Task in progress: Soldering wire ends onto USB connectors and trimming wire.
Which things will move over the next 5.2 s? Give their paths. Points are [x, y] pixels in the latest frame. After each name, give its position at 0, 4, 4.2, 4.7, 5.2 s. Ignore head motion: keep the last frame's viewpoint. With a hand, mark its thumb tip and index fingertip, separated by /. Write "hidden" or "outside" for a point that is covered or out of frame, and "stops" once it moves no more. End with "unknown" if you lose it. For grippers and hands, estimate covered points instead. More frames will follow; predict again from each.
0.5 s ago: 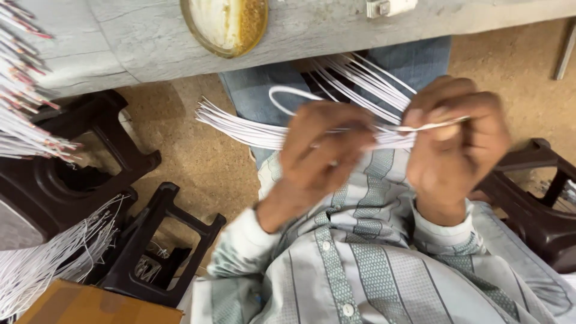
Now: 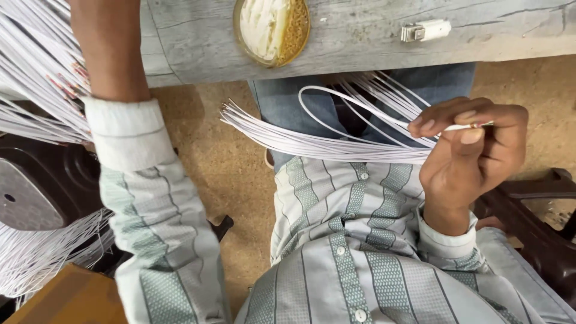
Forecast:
right hand: [470, 126]/[463, 122] [433, 110]/[418, 97] [429, 107]/[419, 100] [392, 113]/[389, 104] [387, 114]/[383, 107]

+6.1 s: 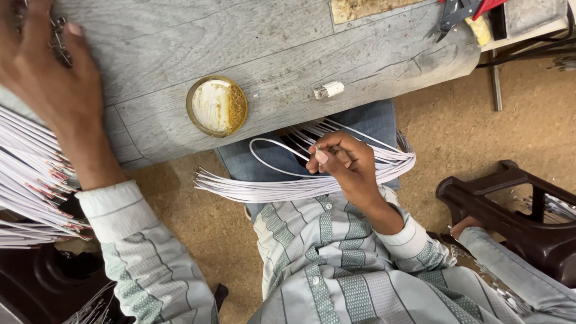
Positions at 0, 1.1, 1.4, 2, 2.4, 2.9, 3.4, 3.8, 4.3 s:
single white cable: [251, 142] [249, 150] [251, 154] [251, 153] [249, 152] [249, 157] [249, 163] stops
pile of metal USB connectors: [52, 34] [56, 38] [56, 40] [57, 41] [46, 48] [50, 93] stops
left hand: [62, 44]/[35, 4] [76, 50]/[52, 19] [77, 53]/[52, 18] [75, 53]/[52, 25] [44, 45]/[19, 15] [307, 176]/[293, 149] [308, 174]/[287, 144] [312, 177]/[305, 171] [303, 177]/[291, 151]
right hand: [321, 154]/[317, 150] [355, 139]/[341, 139] [342, 142]/[333, 146] [340, 142]/[332, 145] [335, 146]/[331, 143] [329, 158]/[325, 153] [322, 171]/[317, 167] [324, 172]/[321, 167] [328, 170]/[324, 167]

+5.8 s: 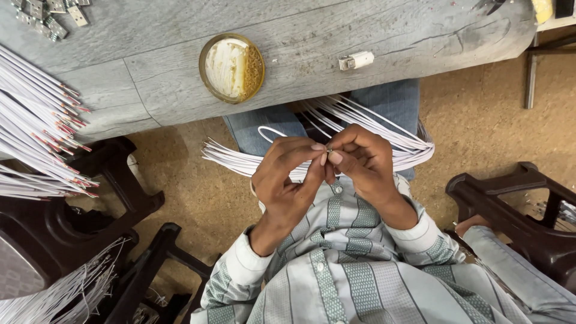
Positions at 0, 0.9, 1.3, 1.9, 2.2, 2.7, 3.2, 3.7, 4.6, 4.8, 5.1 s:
left hand: [322, 153]/[316, 146] [321, 155]/[310, 123] [318, 153]/[306, 123] [308, 151]/[289, 118] [318, 155]/[296, 116] [317, 153]/[298, 121] [311, 150]/[292, 138] [313, 147]/[293, 142] [315, 155]/[299, 134] [319, 156]/[297, 126] [319, 155]/[301, 127]

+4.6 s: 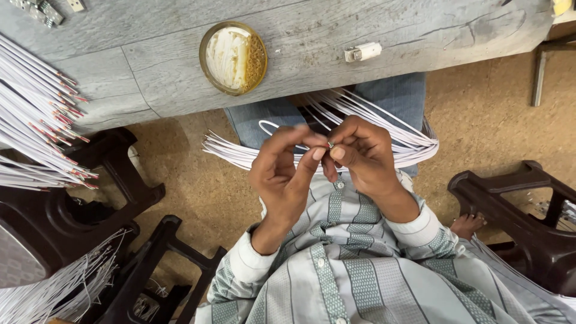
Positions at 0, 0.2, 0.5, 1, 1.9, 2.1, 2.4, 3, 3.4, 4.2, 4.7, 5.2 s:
single white cable: [261, 122] [258, 127] [258, 128] [258, 126] [257, 123] [258, 123] [258, 123] [289, 153] [257, 122] stops
left hand: [318, 152]/[302, 129] [322, 152]/[300, 121] [322, 151]/[305, 122] [321, 152]/[312, 140] [319, 153]/[304, 136] [314, 151]/[286, 125] [312, 152]/[293, 120] [304, 144]/[281, 117] [317, 154]/[299, 125] [315, 152]/[312, 143] [316, 152]/[289, 118] [319, 149]/[296, 122]
right hand: [338, 149]/[333, 146] [341, 148]/[336, 146] [339, 151]/[337, 151] [337, 151]/[334, 150] [328, 157]/[326, 152] [328, 157]/[326, 152] [329, 155]/[327, 153] [329, 153]/[328, 151] stops

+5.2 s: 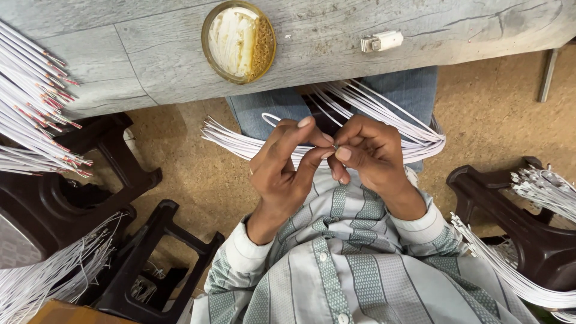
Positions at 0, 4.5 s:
single white cable: [264, 115] [282, 105]
left hand: [330, 147]/[309, 118] outside
right hand: [343, 148]/[340, 148] outside

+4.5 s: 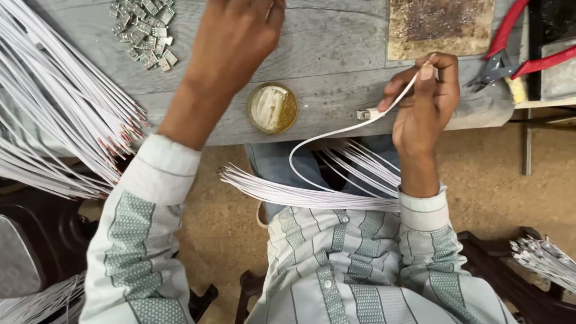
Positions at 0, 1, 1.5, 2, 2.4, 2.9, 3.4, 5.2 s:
single white cable: [292, 153] [298, 156] [311, 159] [304, 159] [311, 157] [315, 159] [315, 159] [349, 142]
thin solder wire: hidden hidden [323, 72] [315, 78] [307, 61] [313, 41] [315, 38] [447, 37]
left hand: [264, 18]/[267, 12] [271, 57]/[267, 50] unknown
right hand: [431, 69]/[422, 73] [373, 92]/[362, 73] [405, 116]/[394, 99] [391, 125]/[382, 113] [400, 80]/[392, 72] [401, 40]/[400, 32] [398, 42]/[405, 30] [465, 59]/[424, 59]

